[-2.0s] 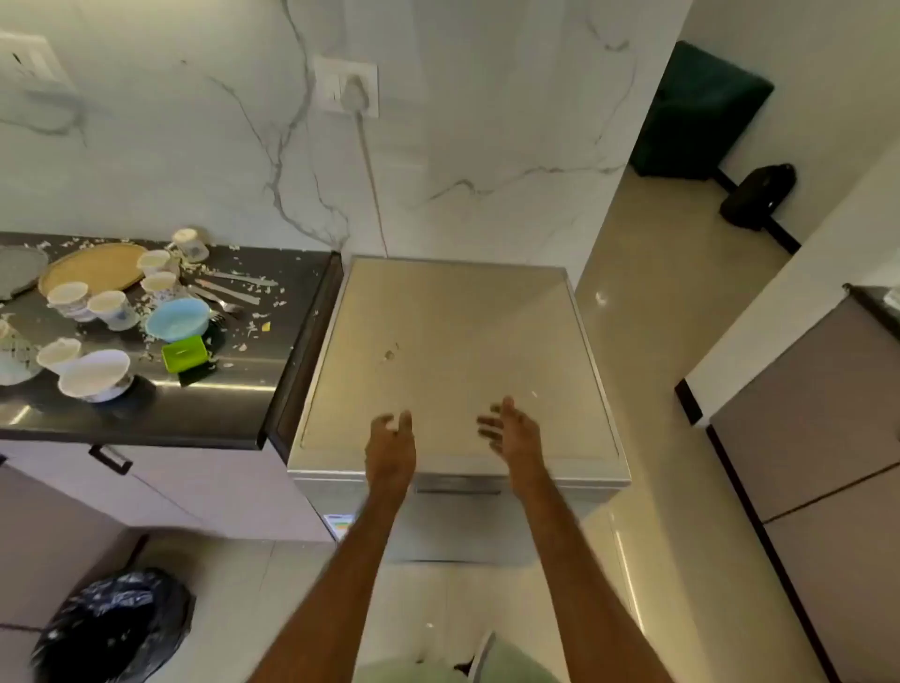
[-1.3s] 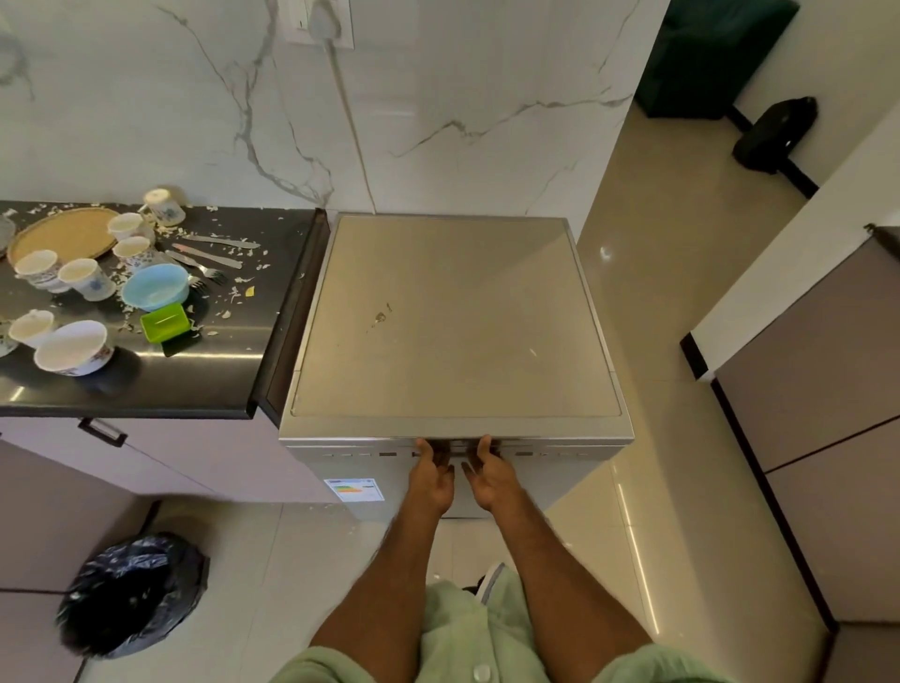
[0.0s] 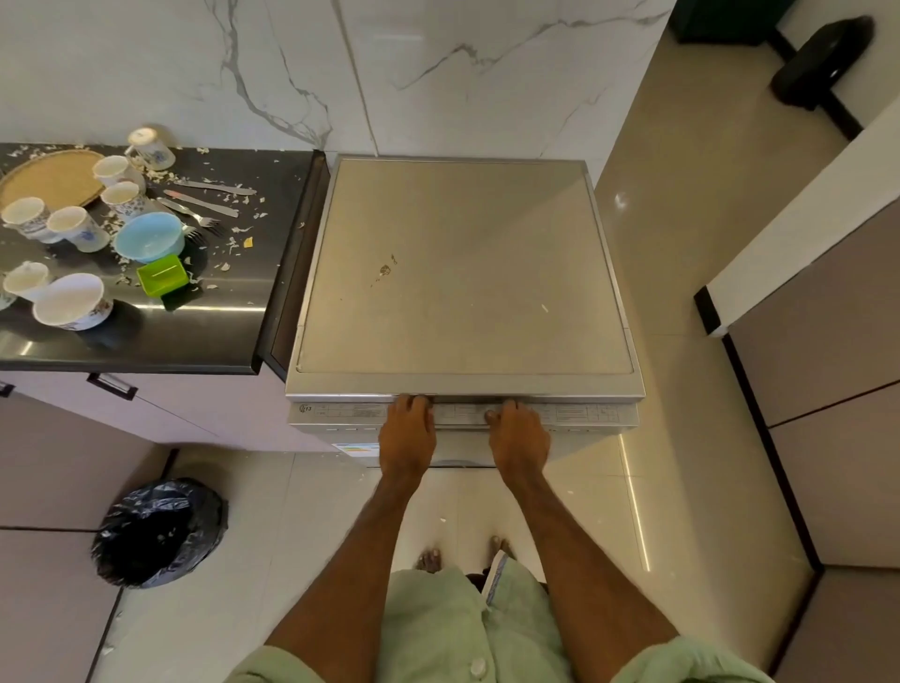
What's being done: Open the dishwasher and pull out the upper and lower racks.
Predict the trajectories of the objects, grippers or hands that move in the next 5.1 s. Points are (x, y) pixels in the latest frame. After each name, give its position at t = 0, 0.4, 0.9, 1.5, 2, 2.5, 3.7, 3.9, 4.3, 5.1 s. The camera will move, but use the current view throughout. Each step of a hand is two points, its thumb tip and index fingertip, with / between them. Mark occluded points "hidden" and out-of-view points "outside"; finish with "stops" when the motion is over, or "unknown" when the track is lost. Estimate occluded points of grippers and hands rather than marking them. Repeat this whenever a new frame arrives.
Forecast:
steel dishwasher door: (461, 437) (455, 441) (458, 484) (457, 538) (456, 574) stops
lower wire dishwasher rack: hidden hidden hidden (455, 427) (455, 427) (455, 427) (455, 427) (455, 427) (458, 405) (456, 453)
left hand: (426, 413)/(423, 414) (434, 454)/(433, 433) (442, 463)/(434, 437) (444, 632)/(430, 568) outside/(432, 672) outside (443, 495)/(439, 470) (436, 451)/(424, 427) (429, 441)/(419, 426) (418, 525)/(415, 505)
right hand: (491, 411)/(503, 419) (469, 454)/(472, 428) (464, 487)/(475, 454) (472, 609)/(473, 567) outside/(468, 671) outside (460, 494)/(462, 467) (477, 448)/(490, 426) (483, 440)/(488, 433) (493, 529)/(489, 521)

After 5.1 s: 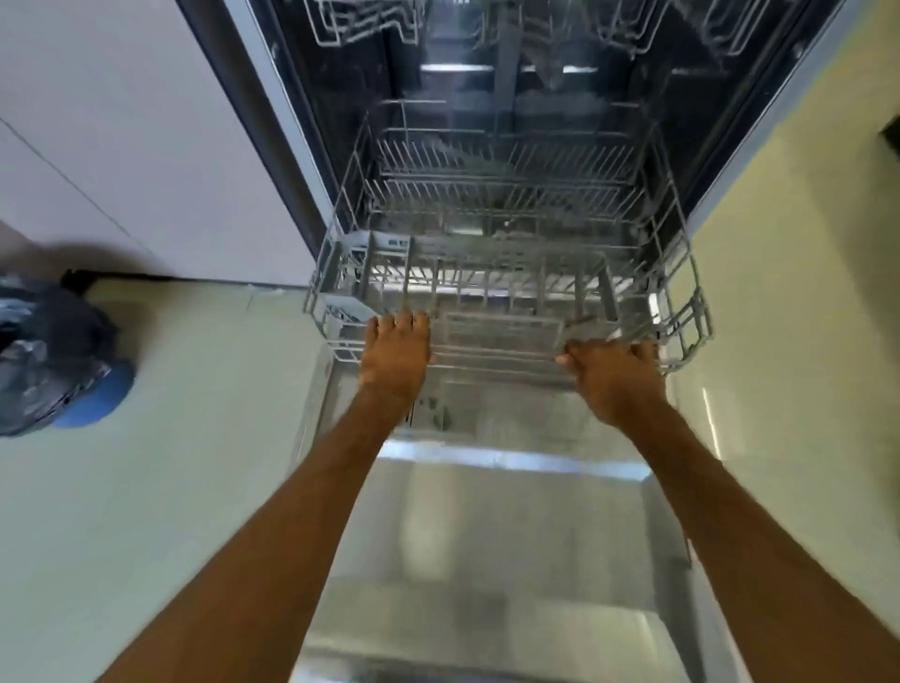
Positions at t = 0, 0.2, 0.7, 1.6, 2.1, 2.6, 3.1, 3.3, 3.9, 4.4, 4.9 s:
lower wire dishwasher rack: (503, 239) (503, 291) (497, 379) (492, 411) stops
upper wire dishwasher rack: (527, 17) (527, 17) (527, 17) (527, 17) (522, 6) (522, 23) (534, 21) (528, 34) (527, 116) (527, 163) (515, 186)
left hand: (421, 349)/(417, 313) (399, 431)/(403, 390) (363, 599)/(387, 539) outside outside/(424, 7) (371, 128)/(430, 128) (368, 130)/(438, 117) (357, 165)/(416, 140) (300, 375)/(417, 305) (233, 520)/(385, 422) (232, 600)/(353, 512)
right hand: (577, 356)/(566, 351) (582, 454)/(571, 441) (602, 636)/(577, 602) outside outside/(632, 22) (671, 111)/(695, 141) (723, 126)/(718, 168) (718, 177)/(694, 194) (868, 419)/(769, 365) outside/(775, 498) outside/(748, 577)

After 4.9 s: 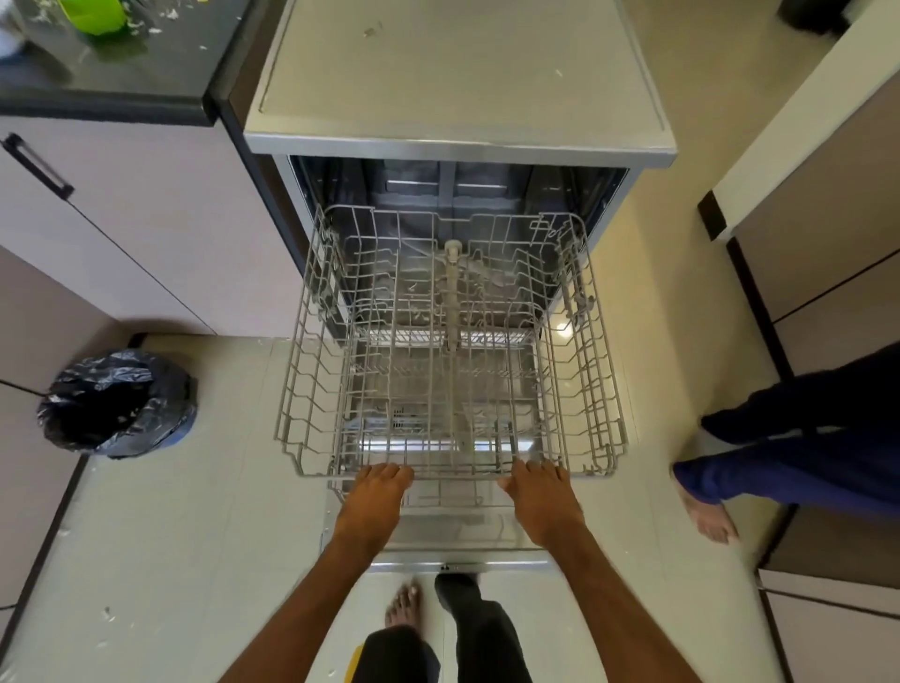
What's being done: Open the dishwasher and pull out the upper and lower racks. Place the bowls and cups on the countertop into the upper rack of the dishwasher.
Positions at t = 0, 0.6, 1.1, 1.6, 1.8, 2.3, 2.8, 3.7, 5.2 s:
upper wire dishwasher rack: (451, 342) (454, 308) stops
white floral bowl: (7, 31) (7, 31) (7, 31) (7, 31) (7, 31) (7, 31) (7, 31) outside (512, 336)
left hand: (391, 485)/(412, 466) (382, 433)/(380, 388) (38, 185)/outside outside outside outside outside outside (531, 189)/(591, 158)
right hand: (520, 490)/(507, 471) (473, 409)/(488, 374) (148, 156)/(177, 103) outside outside outside outside outside (478, 309)/(547, 344)

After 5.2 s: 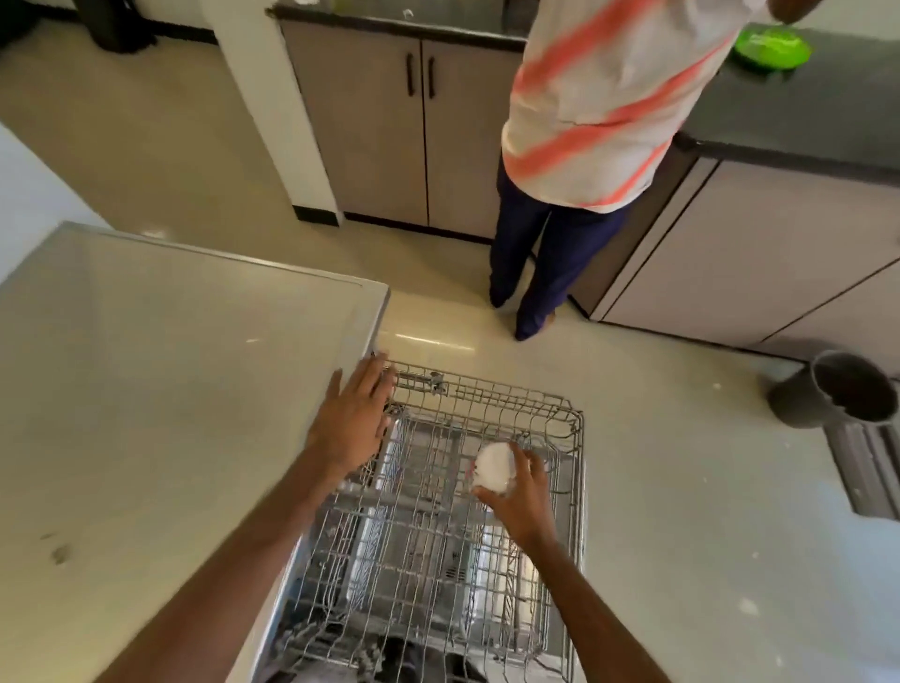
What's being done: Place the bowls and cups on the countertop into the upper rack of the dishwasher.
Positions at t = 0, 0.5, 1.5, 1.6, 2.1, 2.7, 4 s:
white floral bowl: (494, 468) (509, 429) stops
light blue bowl: outside outside outside outside outside outside (445, 462)
left hand: (390, 418)/(390, 361) (398, 400)/(388, 356) (272, 499)/(228, 455) (152, 587)/(80, 551) outside outside (422, 461)/(402, 425)
right hand: (470, 494)/(510, 442) (484, 439)/(526, 421) (336, 445)/(352, 421) (221, 517)/(237, 481) outside outside (416, 494)/(470, 437)

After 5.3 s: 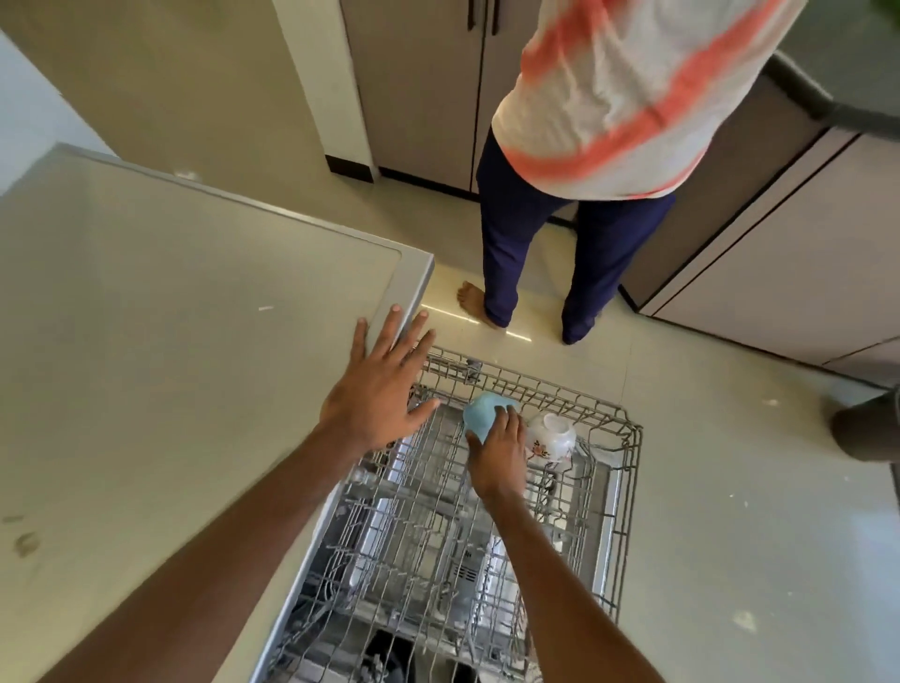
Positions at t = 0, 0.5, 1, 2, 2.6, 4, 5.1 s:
small green square bowl: outside outside outside outside (345, 514) (436, 395) hidden
left hand: (440, 397)/(428, 325) (137, 654)/(66, 589) outside outside (315, 555)/(314, 505) (394, 374)/(389, 306) outside
right hand: (469, 431)/(503, 407) (89, 576)/(109, 504) outside outside (325, 573)/(351, 487) (438, 413)/(449, 379) outside

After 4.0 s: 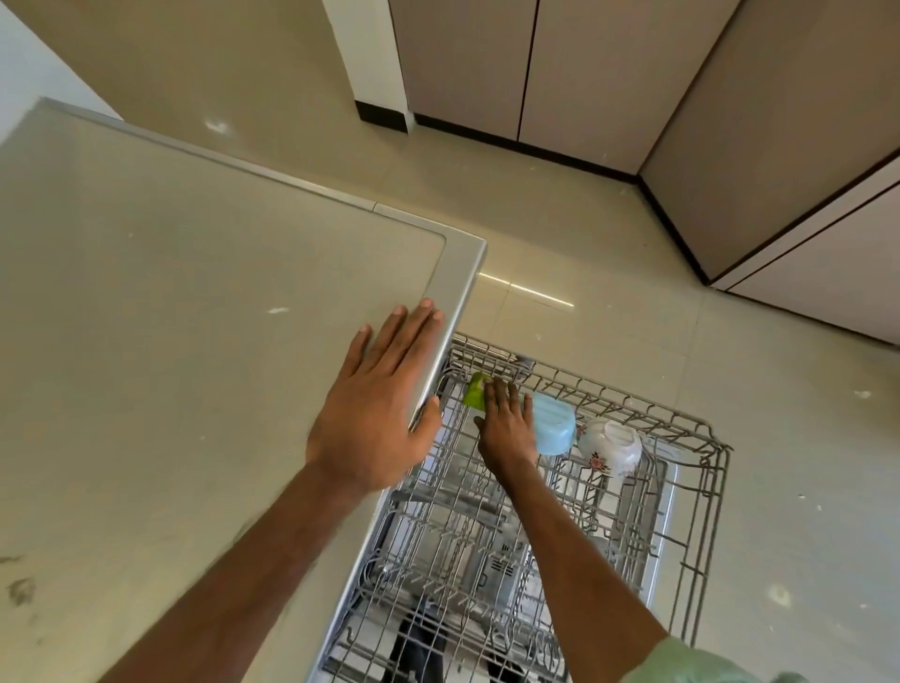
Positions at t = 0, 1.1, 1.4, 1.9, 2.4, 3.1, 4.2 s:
left hand: (436, 398)/(431, 314) outside outside unknown
right hand: (480, 415)/(494, 376) outside outside unknown

